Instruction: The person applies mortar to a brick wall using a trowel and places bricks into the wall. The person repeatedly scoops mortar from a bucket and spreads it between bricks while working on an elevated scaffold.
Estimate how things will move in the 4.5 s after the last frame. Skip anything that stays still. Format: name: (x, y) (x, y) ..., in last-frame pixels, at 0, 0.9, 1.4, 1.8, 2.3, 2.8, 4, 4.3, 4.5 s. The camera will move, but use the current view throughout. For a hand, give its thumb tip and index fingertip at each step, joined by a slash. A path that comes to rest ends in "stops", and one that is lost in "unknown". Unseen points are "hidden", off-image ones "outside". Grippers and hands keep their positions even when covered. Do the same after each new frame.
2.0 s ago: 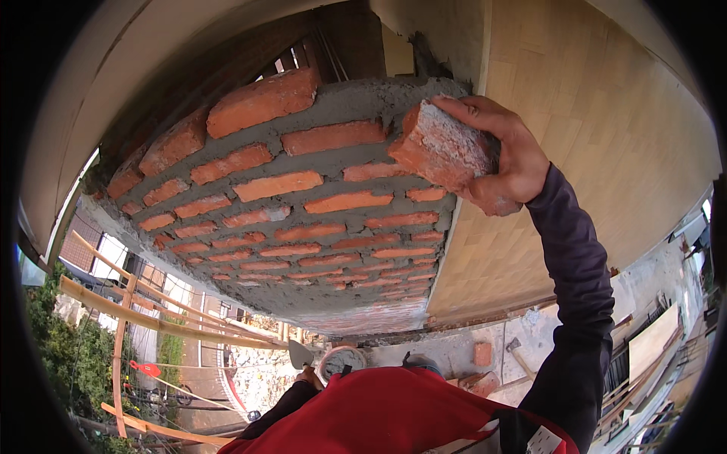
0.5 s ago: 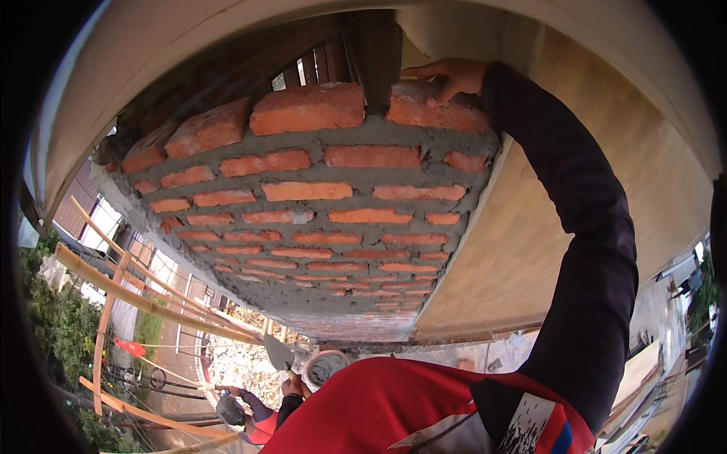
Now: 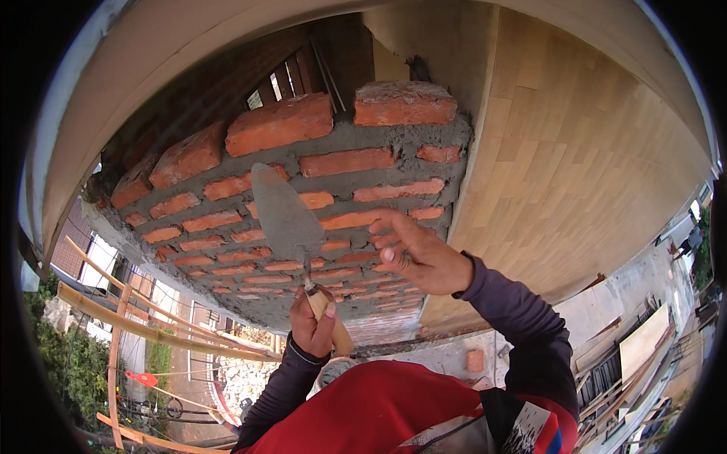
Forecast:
wooden-handled steel trowel: (291, 227) (446, 79) (405, 66) (426, 67) (420, 81) (414, 77) (428, 266) (446, 336) (481, 358)
left hand: (332, 307)/(331, 306) (374, 94)/(368, 82) (376, 99)/(364, 92) (379, 103)/(365, 93) (375, 101)/(363, 93) (373, 103)/(362, 86) (348, 353)/(345, 356) (342, 415)/(339, 418) (354, 421)/(350, 423)
right hand: (385, 239)/(375, 211) (499, 139)/(490, 108) (448, 109)/(443, 80) (474, 115)/(469, 84) (471, 138)/(466, 108) (460, 138)/(456, 106) (434, 319)/(438, 312) (461, 359)/(466, 352) (491, 375)/(496, 370)

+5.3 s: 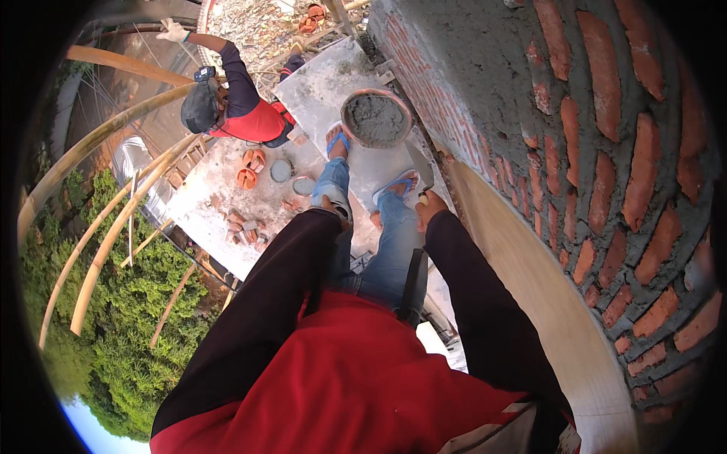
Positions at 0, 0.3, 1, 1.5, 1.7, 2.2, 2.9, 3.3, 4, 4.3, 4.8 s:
wooden-handled steel trowel: (421, 170) (401, 151) (360, 114) (385, 125) (384, 119) (385, 126) (406, 124) (384, 132) (405, 126) (379, 131) (381, 132)
left hand: (339, 221)/(321, 206) (346, 226)/(321, 213) (362, 223)/(332, 212) stops
right hand: (415, 204)/(421, 195) (388, 130)/(393, 131) (373, 131)/(377, 121) (401, 130)/(403, 124) (388, 138)/(393, 133) (388, 146)/(394, 140) (408, 142)/(414, 147) (392, 152)/(400, 147) (407, 146)/(415, 153) (379, 142)/(389, 144) (396, 156)/(401, 151)

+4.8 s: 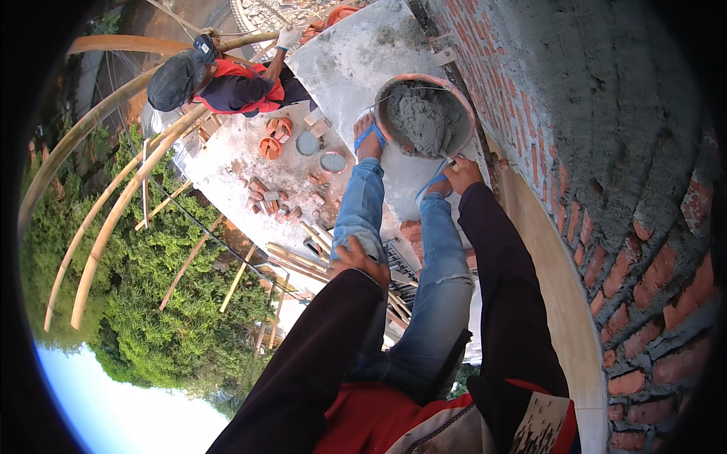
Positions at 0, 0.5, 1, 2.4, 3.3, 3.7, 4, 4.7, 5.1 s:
wooden-handled steel trowel: (429, 131) (454, 163) (584, 290) hidden hidden hidden hidden (503, 137) (435, 123)
left hand: (381, 266)/(347, 238) (387, 223)/(351, 201) (343, 229)/(337, 221) (293, 128)/(294, 127) (291, 97)/(290, 95) (278, 104)/(280, 100) (286, 137)/(290, 130) (371, 247)/(335, 209) (370, 253)/(335, 211)
right hand: (445, 168)/(453, 160) (481, 216)/(491, 206) (591, 357)/(603, 326) unknown

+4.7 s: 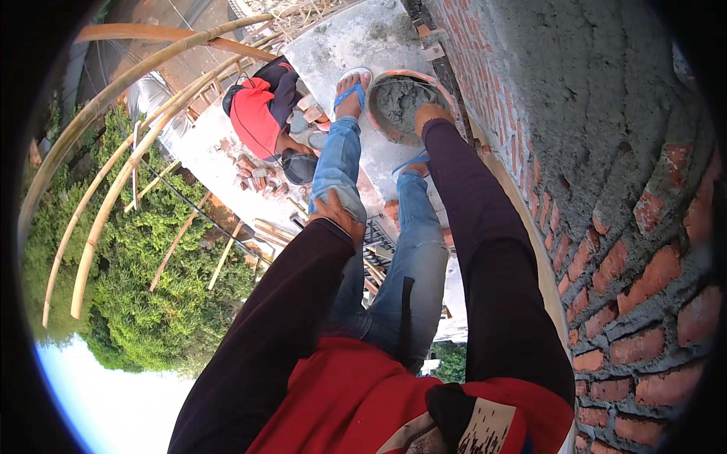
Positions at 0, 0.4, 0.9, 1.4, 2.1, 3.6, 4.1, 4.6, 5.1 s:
wooden-handled steel trowel: (474, 140) (420, 114) (429, 126) (402, 118) (455, 169) hidden hidden hidden hidden
left hand: (358, 225)/(327, 191) (358, 230)/(327, 193) (350, 227)/(320, 191) (348, 231)/(316, 192) (366, 189)/(334, 156) (282, 68)/(285, 59) (294, 64)/(290, 61) (293, 86)/(289, 81) (267, 75)/(265, 69)
right hand: (421, 127)/(424, 124) (426, 145)/(426, 149) (423, 144)/(432, 147) (413, 151)/(420, 143) (475, 221)/(483, 207) unknown

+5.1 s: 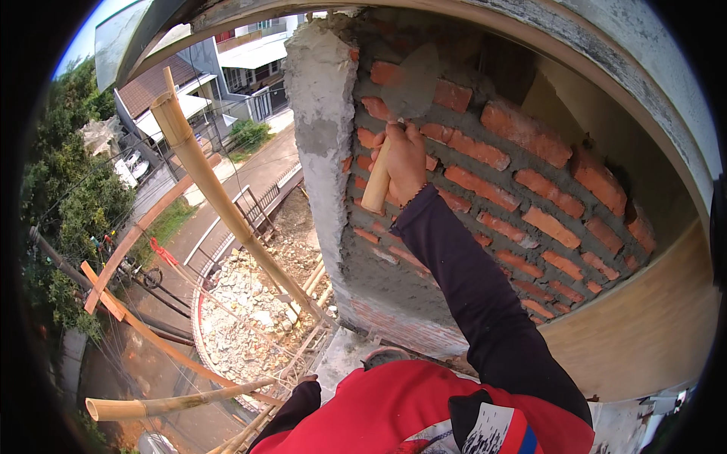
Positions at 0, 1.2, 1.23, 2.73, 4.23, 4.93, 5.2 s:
wooden-handled steel trowel: (411, 91) (431, 350) (430, 354) (417, 375) (390, 332) (391, 346) (383, 328)
orange mortar bucket: (386, 359) (386, 359) (386, 359) (391, 352) (384, 338) (388, 329) (382, 327)
left hand: (321, 377)/(317, 378) (370, 395)/(361, 398) (375, 397)/(364, 400) (376, 375)/(378, 371) (371, 331)/(377, 333) (366, 316)/(371, 317) (351, 319)/(355, 319)
right hand: (390, 122)/(388, 129) (453, 364)/(452, 359) (450, 368)/(450, 363) (427, 391)/(429, 390) (422, 347)/(426, 347) (406, 353)/(405, 347) (422, 341)/(420, 335)

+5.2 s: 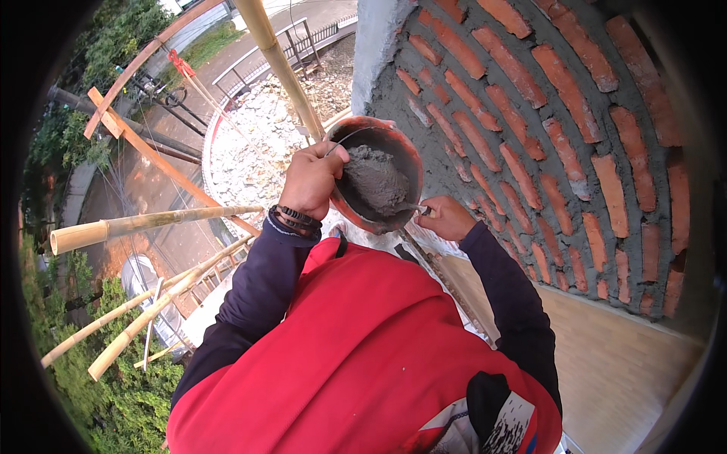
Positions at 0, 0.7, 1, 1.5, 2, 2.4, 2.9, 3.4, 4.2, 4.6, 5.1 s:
wooden-handled steel trowel: (381, 185) (674, 74) (656, 45) hidden (653, 88) (656, 143) (591, 45) (445, 191) (424, 240) (450, 234) (419, 206)
orange mortar bucket: (373, 174) (321, 187) (321, 184) (336, 171) (350, 170) (360, 180) (362, 189) (375, 197) (420, 218) (441, 212) (427, 213)
left hand: (345, 156)/(349, 156) (296, 171)/(298, 173) (295, 170)/(297, 170) (311, 152)/(312, 155) (326, 148)/(327, 150) (338, 156)/(340, 159) (344, 168)/(347, 170) (363, 179)/(365, 183) (422, 201)/(431, 206) (438, 196)/(450, 203) (411, 189)/(423, 189)
right hand: (417, 221)/(418, 213) (693, 150)/(686, 157) (684, 104)/(683, 97) (698, 194)/(702, 195) (628, 143)/(628, 144) (620, 185)/(608, 185) (599, 103)/(583, 114) (482, 225)/(485, 213) (436, 251)/(438, 244) (471, 253)/(476, 247) (435, 249)/(440, 236)

